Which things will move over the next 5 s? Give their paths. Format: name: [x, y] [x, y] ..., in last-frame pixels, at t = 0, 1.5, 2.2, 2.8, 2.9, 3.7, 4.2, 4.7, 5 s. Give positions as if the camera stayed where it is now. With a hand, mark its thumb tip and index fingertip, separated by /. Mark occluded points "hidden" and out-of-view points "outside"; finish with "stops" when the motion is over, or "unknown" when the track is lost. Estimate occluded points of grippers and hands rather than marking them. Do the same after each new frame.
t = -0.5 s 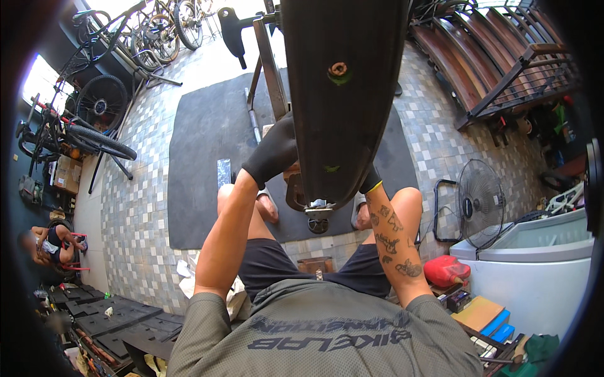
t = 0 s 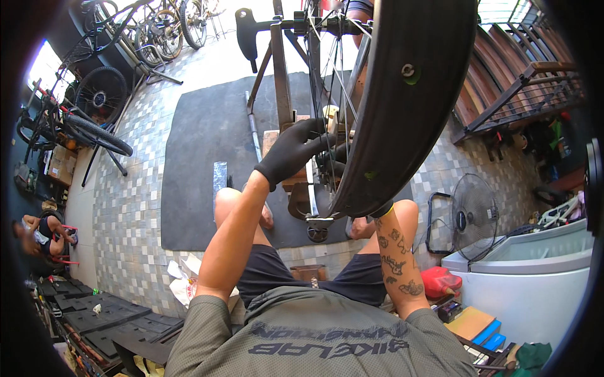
black spoked bicycle wheel: [387, 99] [359, 118] [349, 117] [375, 117] [382, 113] [373, 74] [352, 70] [370, 67] [374, 67]
left hand: [326, 132]/[332, 126] [307, 124]/[311, 122] [325, 141]/[326, 131] [332, 138]/[330, 128] [332, 139]/[331, 129] [331, 140]/[311, 120] [319, 147]/[325, 148] [329, 148]/[322, 147] [324, 131]/[317, 121]
right hand: [329, 165]/[327, 156] [338, 160]/[333, 152] [345, 146]/[340, 138] [346, 147]/[339, 140] [337, 152]/[329, 143] [328, 163]/[321, 141] [327, 175]/[315, 150] [337, 169]/[331, 151] [343, 147]/[335, 137]

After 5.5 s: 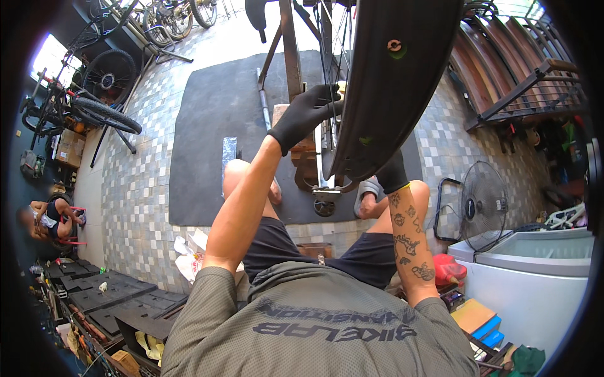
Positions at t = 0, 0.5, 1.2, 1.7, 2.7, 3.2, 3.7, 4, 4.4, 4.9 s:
black spoked bicycle wheel: [382, 80] [373, 83] [249, 63] [248, 63] [382, 89] [368, 88] [261, 68] [239, 69] [242, 58] [240, 56]
green loop spoke wrench: hidden hidden [348, 118] [329, 111] hidden hidden [329, 126] [325, 128] stops
left hand: [339, 105]/[341, 90] [329, 96]/[317, 87] [333, 103]/[333, 95] [334, 105]/[329, 100] [333, 117]/[324, 114] [328, 103]/[330, 94] [317, 97]/[328, 93] [331, 100]/[331, 91] stops
right hand: [373, 138]/[366, 126] [371, 139]/[359, 127] [354, 129]/[345, 121] [333, 120]/[329, 112] [339, 130]/[333, 115] [368, 114]/[361, 107] [336, 136]/[335, 130] [334, 138]/[334, 133] [334, 139]/[331, 134] [331, 137]/[329, 130]

